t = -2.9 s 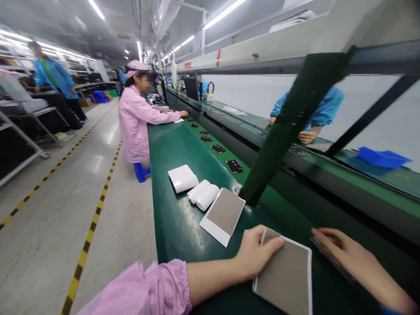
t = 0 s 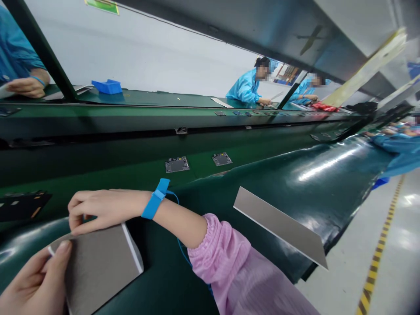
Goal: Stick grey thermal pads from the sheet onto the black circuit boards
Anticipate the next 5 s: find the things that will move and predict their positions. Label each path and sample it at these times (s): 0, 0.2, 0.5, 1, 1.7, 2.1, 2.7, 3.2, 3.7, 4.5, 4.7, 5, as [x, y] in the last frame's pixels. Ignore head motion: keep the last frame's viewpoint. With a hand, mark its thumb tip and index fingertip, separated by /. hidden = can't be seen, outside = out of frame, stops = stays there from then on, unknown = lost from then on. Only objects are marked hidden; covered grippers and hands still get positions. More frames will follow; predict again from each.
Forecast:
grey thermal pad sheet with white backing: [98, 267] [96, 274] [88, 274] [81, 278] [83, 271] [78, 272] [76, 275] [82, 269] [86, 266] [51, 279] [57, 274] [68, 267]
right hand: [73, 238]/[77, 236] [69, 242]/[76, 239] [62, 240]/[80, 236] [55, 238]/[85, 232] [89, 187]/[100, 188] [96, 186]/[108, 177] [28, 249]/[75, 234] [30, 213]/[61, 207] [58, 192]/[73, 190] outside/[43, 243] outside/[49, 240] [14, 223]/[51, 215]

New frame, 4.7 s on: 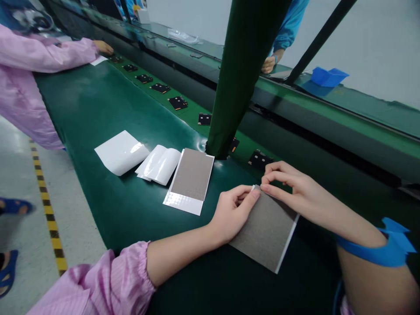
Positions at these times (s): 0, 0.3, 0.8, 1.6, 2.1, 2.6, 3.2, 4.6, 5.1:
grey thermal pad sheet with white backing: [264, 228] [265, 228] [265, 231] [267, 234] [268, 235] [268, 237] [270, 238] [268, 236] [269, 242]
black circuit board: [260, 161] [260, 161] [260, 161] [411, 263] [419, 269] outside hidden hidden hidden
black circuit board: [234, 145] [234, 145] [234, 145] [234, 145] [234, 145] [234, 145] outside hidden hidden
black circuit board: [205, 119] [205, 119] [205, 119] [205, 119] [205, 119] [205, 119] [205, 119] [328, 207] outside
left hand: [258, 191]/[263, 194] [256, 188]/[259, 198] [259, 191]/[262, 201] [266, 193]/[261, 205] [269, 196]/[262, 204] [269, 197]/[261, 204] [271, 198]/[262, 205] [267, 196]/[261, 205] [269, 199]/[265, 208]
right hand: [260, 184]/[265, 193] [261, 164]/[262, 171] [244, 146]/[245, 150] [389, 261]/[410, 268] [372, 246]/[380, 250] outside [329, 205]/[348, 213] [310, 197]/[327, 196] [309, 190]/[302, 193]

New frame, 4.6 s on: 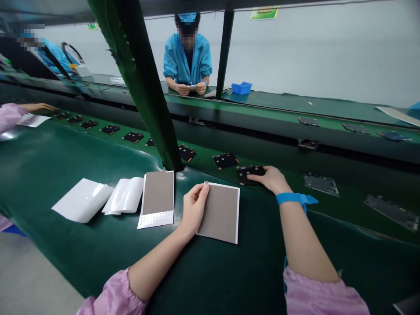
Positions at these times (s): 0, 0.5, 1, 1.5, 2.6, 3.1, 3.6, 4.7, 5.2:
grey thermal pad sheet with white backing: [219, 212] [220, 215] [222, 220] [223, 229] [226, 219] [223, 218] [224, 224] stops
black circuit board: [251, 175] [291, 182] [291, 182] [291, 182] [291, 182] [291, 182] [291, 182] hidden hidden
black circuit board: [226, 161] [226, 161] [226, 161] [226, 161] [265, 172] [353, 203] stops
left hand: [208, 184]/[212, 192] [210, 186]/[215, 194] [213, 189]/[219, 193] [218, 191]/[221, 198] [223, 198]/[220, 194] [222, 198]/[219, 196] [225, 202]/[219, 210] [230, 208]/[229, 200] [226, 202]/[225, 203]
right hand: [248, 173]/[260, 168] [232, 169]/[233, 173] [211, 185]/[216, 189] [244, 161]/[248, 164] [270, 168]/[279, 164] [235, 196]/[237, 191] [236, 199]/[240, 204] [237, 199]/[240, 205] [240, 195]/[246, 202]

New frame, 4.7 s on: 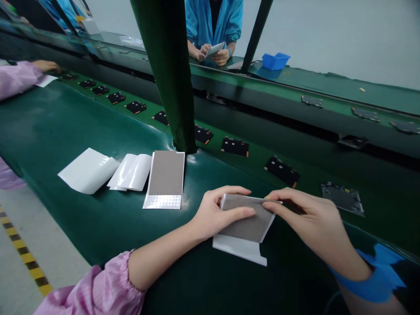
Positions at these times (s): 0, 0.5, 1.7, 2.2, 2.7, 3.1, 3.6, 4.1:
left hand: [253, 208]/[251, 197] [248, 198]/[243, 198] [252, 200]/[243, 204] stops
right hand: [264, 199]/[264, 205] [270, 195]/[274, 203] [297, 184]/[295, 189] [271, 197]/[273, 208] [298, 163]/[298, 169] [301, 165]/[306, 167] [262, 194]/[261, 200] [283, 161]/[283, 167]

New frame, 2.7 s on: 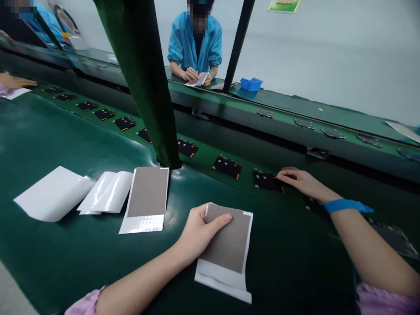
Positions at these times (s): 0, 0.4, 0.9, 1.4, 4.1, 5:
black circuit board: [227, 166] [227, 166] [227, 166] [227, 166] [335, 191] [381, 234]
right hand: [274, 175]/[276, 180] [277, 177]/[282, 178] [241, 209]/[242, 215] [260, 173]/[263, 179] [332, 182]/[333, 180] [240, 207]/[246, 217]

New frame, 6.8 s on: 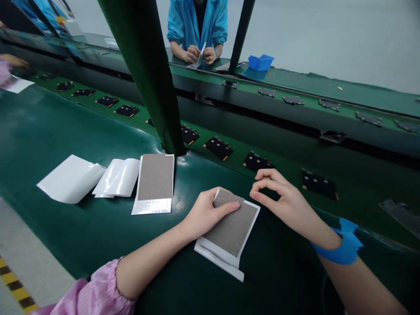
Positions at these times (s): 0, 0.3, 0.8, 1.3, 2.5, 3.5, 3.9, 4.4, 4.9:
right hand: [248, 191]/[252, 198] [244, 195]/[248, 203] [246, 194]/[250, 202] [297, 169]/[297, 175] [242, 195]/[246, 204] unknown

